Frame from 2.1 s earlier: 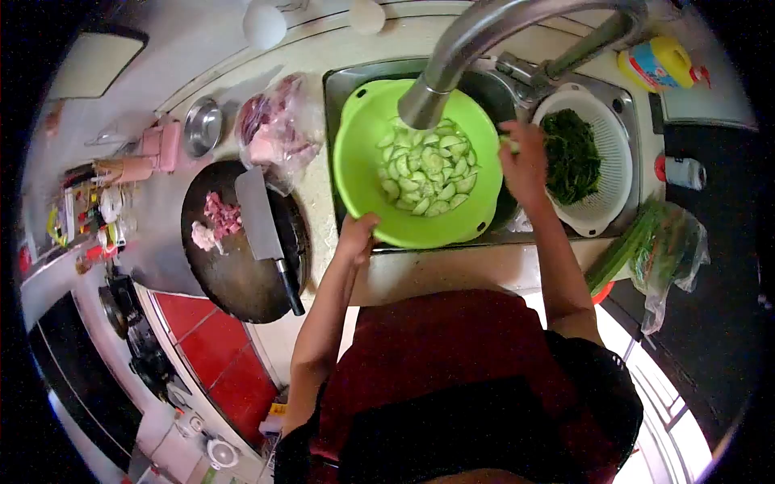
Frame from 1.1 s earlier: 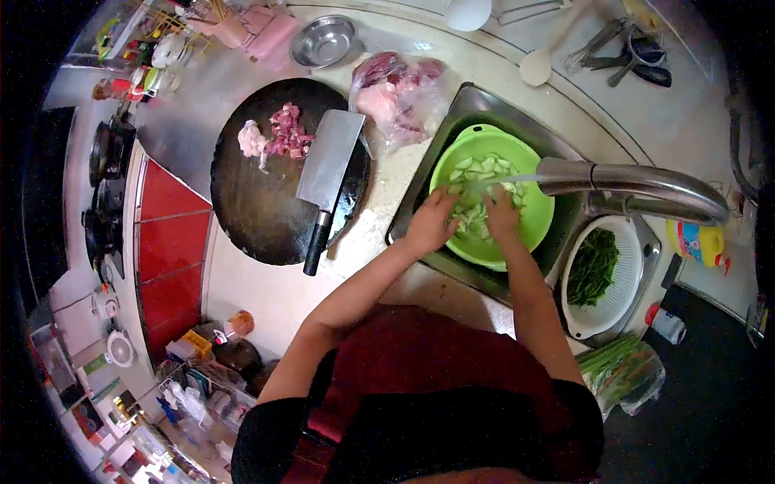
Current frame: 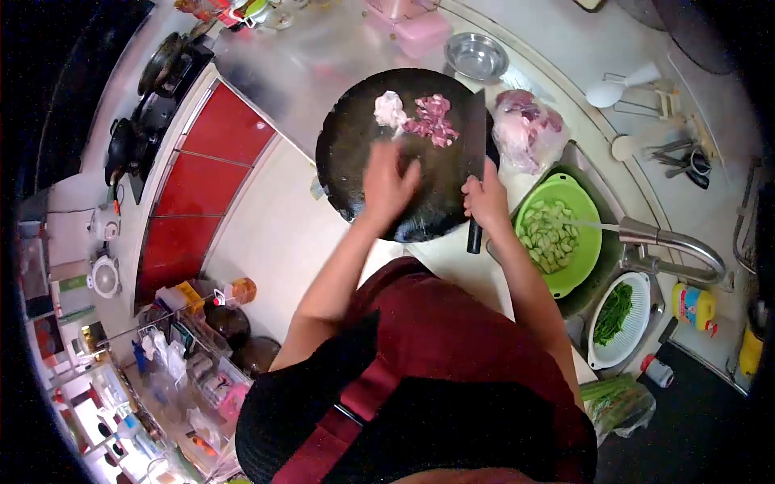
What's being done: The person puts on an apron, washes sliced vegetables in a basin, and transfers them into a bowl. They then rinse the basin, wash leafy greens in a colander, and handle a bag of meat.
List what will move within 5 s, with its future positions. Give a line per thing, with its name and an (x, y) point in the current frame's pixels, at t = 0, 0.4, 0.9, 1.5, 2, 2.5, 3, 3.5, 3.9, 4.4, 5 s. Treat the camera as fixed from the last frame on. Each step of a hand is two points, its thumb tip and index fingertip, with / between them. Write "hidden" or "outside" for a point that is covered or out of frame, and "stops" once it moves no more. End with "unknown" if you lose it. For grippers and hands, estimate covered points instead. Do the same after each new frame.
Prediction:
cleaver with black handle: (476, 145) (434, 113) (433, 119) (459, 150) stops
left hand: (421, 173)/(406, 145) (402, 122)/(404, 101) (391, 129)/(389, 98) (423, 120)/(426, 111) (510, 130)/(516, 119) (508, 136)/(518, 126) (529, 134)/(543, 118) (518, 123)/(534, 111) (562, 205)/(562, 205) (607, 227)/(612, 238) (611, 215)/(610, 223)
right hand: (467, 180)/(475, 161) (422, 141)/(430, 122) (431, 159)/(443, 139) (496, 152)/(501, 152) (526, 169)/(534, 157) (549, 155)/(551, 142) (553, 125)/(559, 114) (561, 145)/(569, 134) (597, 222)/(592, 216) (615, 239)/(610, 233) (609, 224)/(607, 218)

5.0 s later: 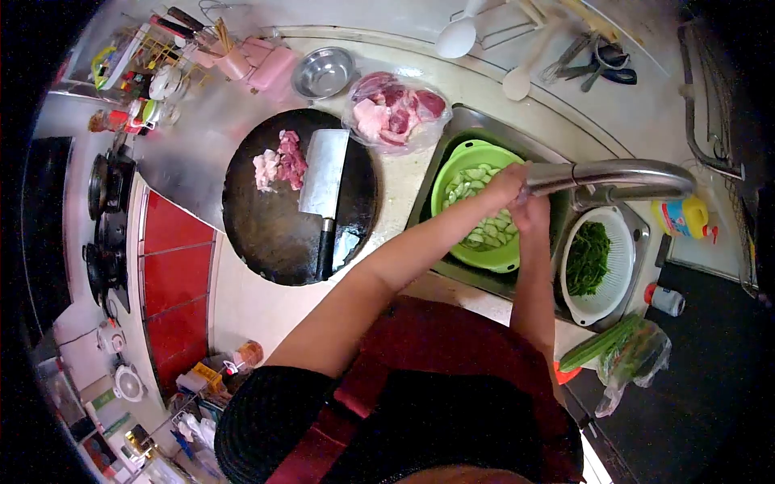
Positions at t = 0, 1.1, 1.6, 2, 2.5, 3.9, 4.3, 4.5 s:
small steel bowl: (323, 74) (323, 74) (323, 74) (322, 66) (320, 52) (450, 218) (436, 237) (430, 232)
left hand: (524, 166)/(530, 174) (459, 240)/(461, 224) (412, 177)/(413, 173) (307, 86)/(290, 86) (299, 74)/(294, 62) (431, 227)/(459, 206) (397, 256)/(414, 229) (389, 255)/(401, 225)
right hand: (526, 176)/(523, 171) (480, 224)/(507, 203) (497, 205)/(509, 192) (489, 204)/(508, 190) (510, 219)/(518, 209) (578, 176)/(582, 165) (490, 189)/(514, 171) (457, 197)/(476, 176)

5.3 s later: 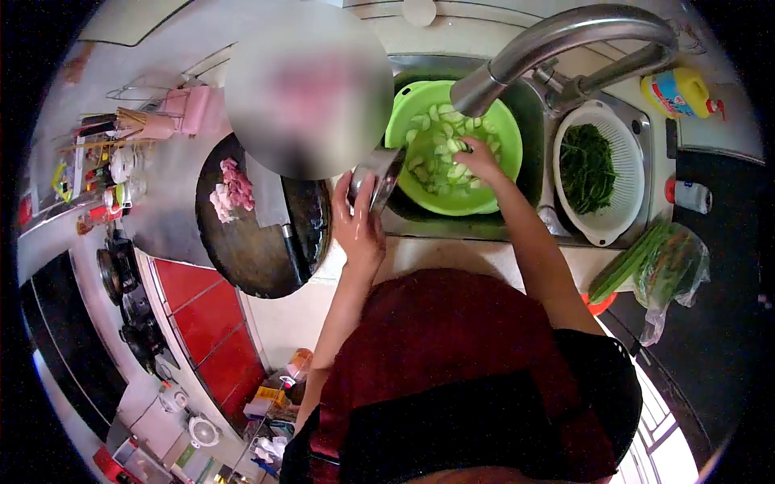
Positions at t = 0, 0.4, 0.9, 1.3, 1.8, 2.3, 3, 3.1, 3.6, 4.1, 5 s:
sliced green vegetables: (451, 149) (448, 140) (395, 190) (374, 205) (375, 194) (394, 184) (398, 195) (389, 207) (373, 218) (386, 200) (401, 206)
small steel bowl: (377, 181) (414, 170) (391, 186) (370, 193) (373, 189) (387, 188) (390, 193) (382, 202) (365, 202) (379, 193) (389, 198)
left hand: (365, 208)/(369, 176) (387, 175)/(386, 164) (357, 192)/(361, 182) (336, 209)/(340, 201) (337, 202)/(342, 191) (356, 192)/(359, 181) (356, 202)/(361, 188) (350, 211)/(353, 197) (329, 217)/(335, 206) (344, 202)/(351, 191) (355, 201)/(363, 191)
right hand: (453, 156)/(457, 139) (420, 165)/(424, 142) (455, 129)/(463, 111) (437, 167)/(448, 139) (447, 183)/(444, 162) (443, 159)/(443, 139) (447, 137)/(450, 125) (450, 127)/(456, 112) (405, 170)/(415, 153) (442, 159)/(445, 150) (424, 159)/(424, 150)

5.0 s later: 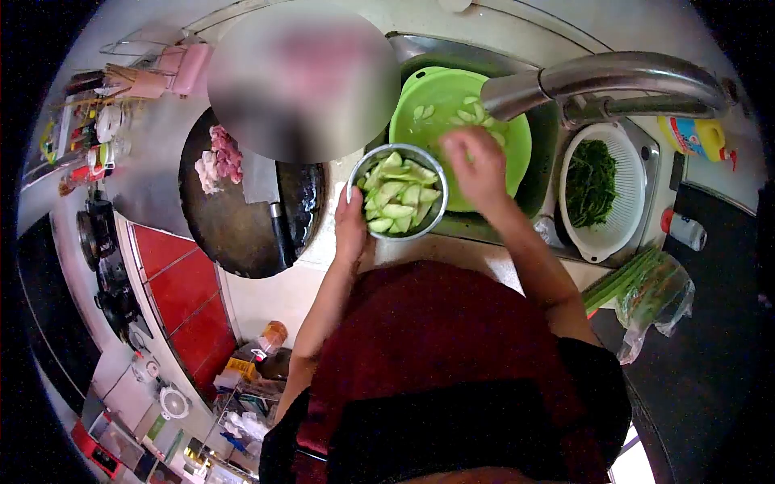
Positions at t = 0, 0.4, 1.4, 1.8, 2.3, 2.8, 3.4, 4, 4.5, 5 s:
sliced green vegetables: (398, 194) (366, 212) (381, 198) (396, 189) (394, 200) (367, 227) (363, 218) (384, 207) (371, 213) (310, 205)
small steel bowl: (397, 192) (366, 207) (381, 198) (405, 186) (393, 199) (370, 223) (366, 216) (382, 209) (372, 217) (300, 215)
left hand: (354, 187)/(364, 176) (322, 208)/(332, 197) (339, 197)/(349, 188) (357, 185)/(367, 170) (347, 195)/(356, 182) (317, 219)/(331, 206) (312, 214)/(330, 202) (332, 207)/(345, 201) (319, 215)/(338, 200) (235, 226)/(256, 204)
right hand: (437, 153)/(439, 144) (443, 122)/(439, 118) (444, 154)/(444, 150) (373, 205)/(372, 184) (429, 155)/(428, 146) (418, 118)/(428, 111) (443, 161)/(448, 157) (454, 160)/(455, 155) (364, 253)/(336, 228) (278, 252)/(247, 197)

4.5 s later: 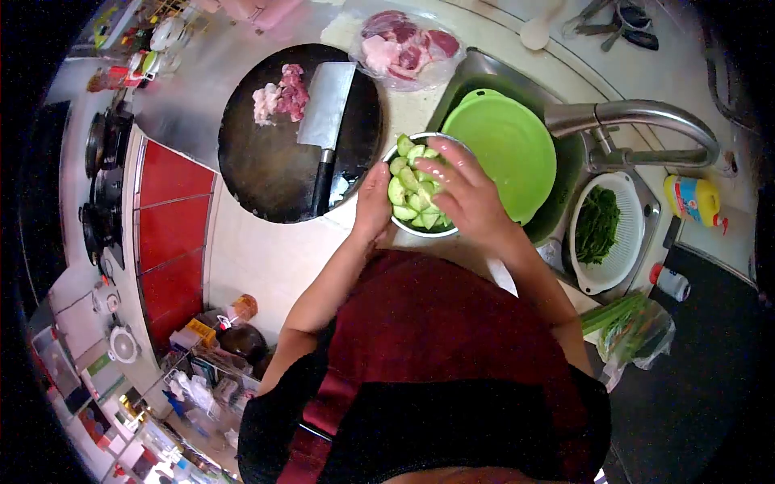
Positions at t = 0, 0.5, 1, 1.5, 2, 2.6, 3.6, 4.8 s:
green plastic basin: (498, 159) (498, 159) (498, 159) (498, 159) (498, 159) (496, 160) (516, 149) (512, 142)
sliced green vegetables: (420, 185) (337, 162) (258, 128) (195, 95) (206, 98) stops
small steel bowl: (427, 184) (342, 161) (264, 128) (197, 96) (207, 99) stops
left hand: (385, 164)/(403, 159) (303, 143)/(329, 133) (232, 125)/(251, 114) (182, 110)/(191, 110) (196, 113)/(204, 109) (330, 135)/(331, 117) (474, 152)/(473, 147) (461, 182)/(453, 183)
right hand: (429, 201)/(419, 167) (375, 158)/(370, 100) (334, 74)/(327, 59) (454, 171)/(451, 172) (471, 198)/(470, 199) (527, 200)/(545, 197) (551, 191)/(561, 192) (493, 185)/(498, 162)

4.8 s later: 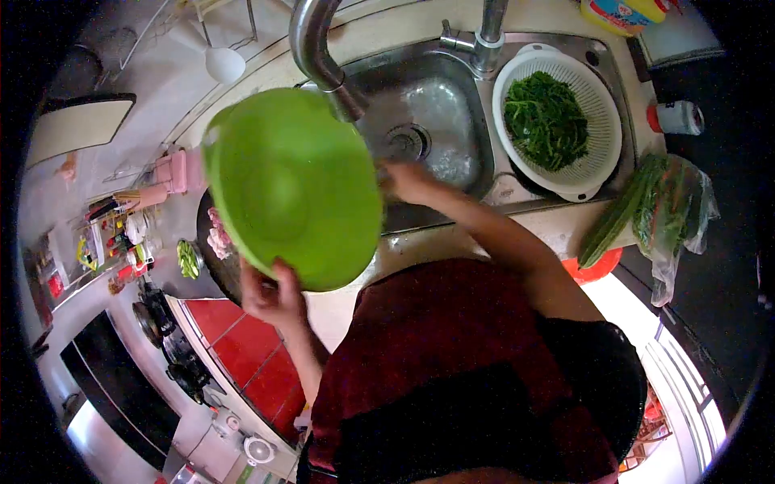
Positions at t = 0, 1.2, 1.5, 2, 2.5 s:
green plastic basin: (294, 189) (471, 214) (481, 215) (551, 140) (515, 147)
white colander of leafy greens: (557, 122) (482, 197) (490, 199) (564, 134) (520, 147)
left hand: (274, 260)/(270, 265) (380, 210)/(403, 204) (416, 214)/(417, 200) (437, 153)/(440, 143) (224, 149)/(215, 143)
right hand: (387, 183)/(378, 160) (458, 293)/(464, 273) (456, 286)/(456, 265) (528, 170)/(533, 159) (385, 158)/(386, 152)

